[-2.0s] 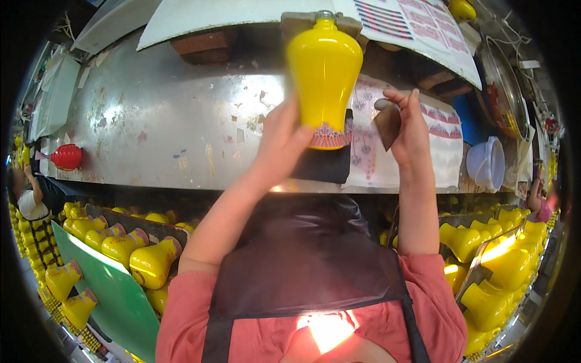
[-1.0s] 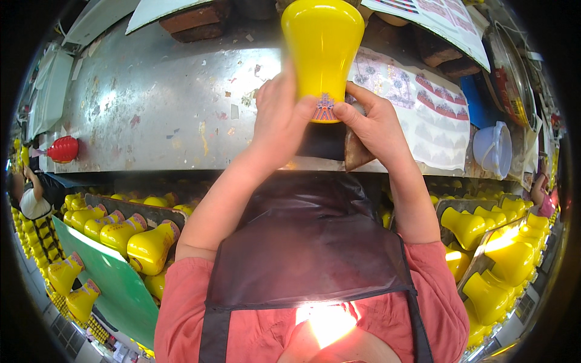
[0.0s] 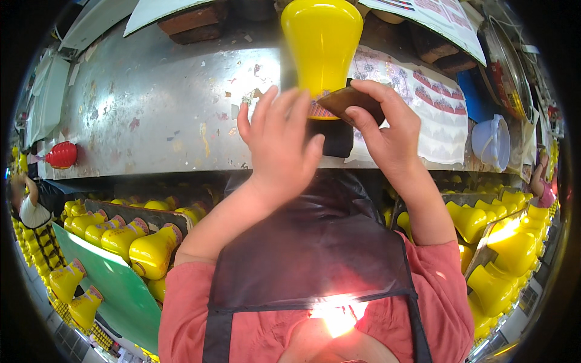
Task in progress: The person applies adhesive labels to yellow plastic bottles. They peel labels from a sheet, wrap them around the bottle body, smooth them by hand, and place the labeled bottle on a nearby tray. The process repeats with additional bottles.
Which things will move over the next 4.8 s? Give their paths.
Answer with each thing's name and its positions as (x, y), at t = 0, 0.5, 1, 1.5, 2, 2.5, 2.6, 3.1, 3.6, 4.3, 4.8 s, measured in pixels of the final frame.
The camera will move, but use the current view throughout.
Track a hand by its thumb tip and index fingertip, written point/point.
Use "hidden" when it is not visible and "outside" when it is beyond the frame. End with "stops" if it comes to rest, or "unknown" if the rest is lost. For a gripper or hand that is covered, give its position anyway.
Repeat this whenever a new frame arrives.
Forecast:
yellow vase-shaped bottle: (321, 53) (322, 52) (324, 50) (325, 50) (331, 46) (334, 44) (335, 44) (330, 41) (322, 43) (321, 52) (321, 53)
brown scraper card: (349, 103) (338, 93) (350, 186) (358, 174) (343, 153) (345, 152) (346, 152) (348, 152) (370, 147) (371, 158) (360, 155)
pink and blue patterned label: (320, 109) (318, 107) (329, 104) (327, 103) (333, 102) (334, 98) (335, 98) (334, 99) (333, 105) (337, 105) (338, 105)
left hand: (314, 136)/(302, 91) (275, 118)/(243, 80) (314, 143)/(304, 101) (314, 143)/(303, 100) (316, 139)/(298, 95) (324, 134)/(309, 94) (324, 132)/(313, 94) (322, 130)/(304, 86) (326, 110)/(326, 64) (316, 107)/(290, 62) (321, 111)/(291, 61)
right hand: (353, 103)/(359, 79) (358, 100)/(355, 78) (347, 133)/(347, 92) (351, 129)/(371, 84) (325, 111)/(364, 52) (331, 105)/(362, 50) (333, 105)/(364, 50) (332, 107)/(362, 51) (348, 108)/(360, 67) (352, 106)/(352, 114) (349, 98)/(350, 100)

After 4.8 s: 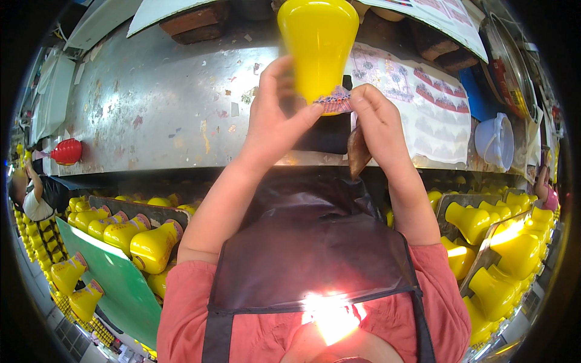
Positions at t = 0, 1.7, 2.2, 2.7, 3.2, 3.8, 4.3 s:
brown scraper card: (358, 152) (349, 153) (342, 153) (357, 146) (358, 153) (341, 152) (351, 153)
pink and blue patterned label: (335, 102) (322, 101) (323, 96) (318, 103) stops
left hand: (319, 107)/(288, 59) (317, 107)/(288, 57) (315, 97)/(286, 56) (324, 112)/(289, 54) (301, 96)/(279, 49) (308, 92)/(284, 44) (306, 94)/(286, 45)
right hand: (346, 95)/(348, 97) (330, 96)/(339, 76) (328, 92)/(339, 75) (333, 90)/(331, 77) (338, 100)/(336, 73) (325, 91)/(332, 73) (329, 96)/(333, 69)

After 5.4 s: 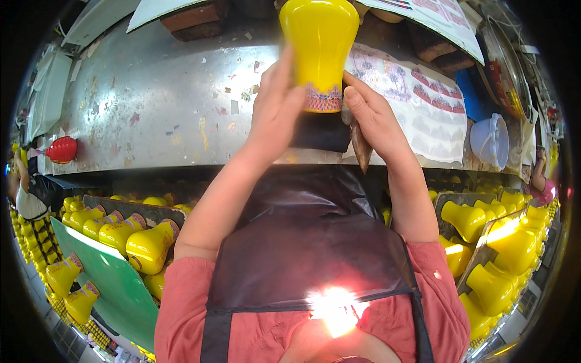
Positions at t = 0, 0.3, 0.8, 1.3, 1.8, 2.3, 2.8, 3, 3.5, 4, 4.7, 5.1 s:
brown scraper card: (360, 147) (355, 150) (355, 150) (346, 97) (305, 97) (340, 98) (337, 99) (349, 77) (347, 92) (336, 124) (355, 120) (350, 85)
pink and blue patterned label: (322, 100) (320, 99) (319, 98) (307, 95) (310, 97) (312, 99) (307, 98) (317, 100) (311, 100) (306, 98) (317, 97) (328, 99)
left hand: (307, 95)/(286, 48) (315, 105)/(291, 57) (316, 103)/(291, 54) (322, 103)/(293, 54) (325, 109)/(296, 61) (323, 113)/(297, 61) (317, 113)/(292, 63) (315, 113)/(290, 59) (320, 109)/(301, 51) (312, 103)/(307, 51) (312, 106)/(298, 49) (317, 99)/(287, 46)
right hand: (339, 90)/(333, 70) (335, 93)/(332, 70) (334, 94)/(333, 70) (355, 95)/(361, 74) (328, 98)/(316, 81) (355, 94)/(350, 70) (347, 97)/(349, 74) (349, 90)/(353, 66) (344, 95)/(350, 73) (348, 109)/(352, 95) (360, 105)/(364, 92) (352, 85)/(360, 63)

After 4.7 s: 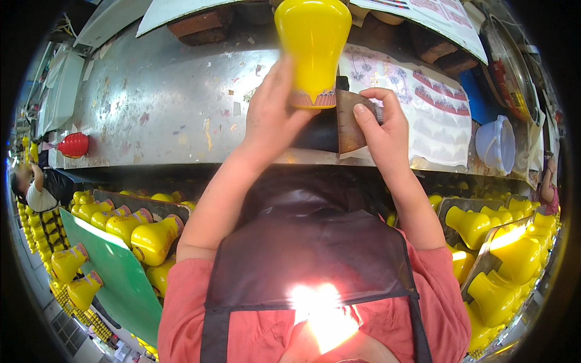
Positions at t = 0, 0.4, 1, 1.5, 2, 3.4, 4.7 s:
brown scraper card: (350, 122) (343, 86) (320, 95) (319, 97) (352, 75) (308, 130) (325, 122)
right hand: (355, 107)/(360, 93) (345, 86)/(351, 65) (336, 93)/(334, 77) (339, 95)/(337, 78) (348, 90)/(353, 75) (341, 127)/(326, 110) (340, 109)/(347, 98)

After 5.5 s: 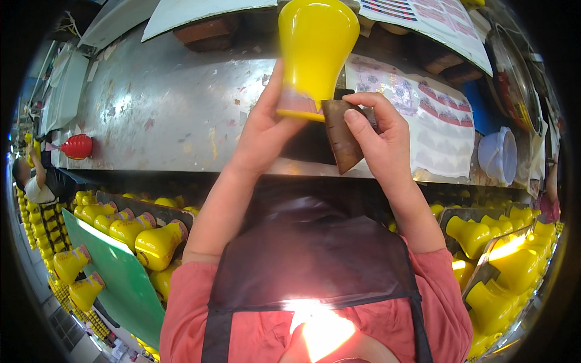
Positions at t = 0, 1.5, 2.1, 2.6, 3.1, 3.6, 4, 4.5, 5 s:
yellow vase-shaped bottle: (314, 54) (321, 65) (321, 64) (322, 64) (325, 65) (324, 64) (326, 61) (325, 62) (314, 50)
brown scraper card: (342, 134) (351, 159) (347, 159) (348, 161) (351, 158) (365, 123) (308, 114) (326, 112) (340, 82)
pink and blue patterned label: (298, 103) (334, 116) (326, 118) (321, 119) (318, 118) (322, 117) (318, 117) (312, 116) (302, 102)
left hand: (310, 114)/(284, 60) (321, 107)/(300, 68) (321, 107)/(297, 66) (312, 109)/(296, 69) (318, 118)/(297, 70) (326, 123)/(297, 72) (329, 125)/(297, 74) (326, 123)/(301, 64) (304, 108)/(285, 57)
right hand: (346, 116)/(345, 103) (346, 106)/(342, 89) (329, 107)/(331, 86) (330, 106)/(332, 88) (326, 110)/(344, 85) (358, 88)/(357, 85) (335, 104)/(323, 88) (343, 104)/(335, 86) (349, 79)/(349, 48)

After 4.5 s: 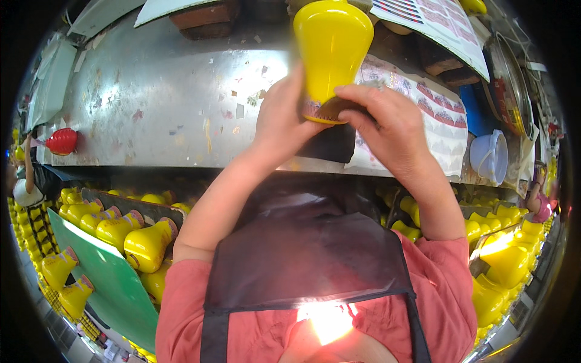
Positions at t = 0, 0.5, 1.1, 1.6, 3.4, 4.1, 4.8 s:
yellow vase-shaped bottle: (331, 56) (324, 44) (317, 38) (317, 38) (331, 57) stops
brown scraper card: (334, 108) (354, 79) (345, 66) (355, 61) hidden hidden (359, 88)
pink and blue patterned label: (315, 111) (309, 97) (296, 86) (296, 80) (326, 110) stops
left hand: (328, 119)/(306, 57) (312, 103)/(291, 49) (287, 93)/(302, 64) (279, 91)/(305, 65) (317, 114)/(306, 68) (325, 129)/(305, 67) (312, 85)/(307, 55)
right hand: (351, 101)/(346, 82) (362, 77)/(367, 46) (348, 68)/(359, 39) (352, 69)/(370, 49) (362, 114)/(361, 98) (344, 135)/(336, 116) (362, 88)/(372, 71)

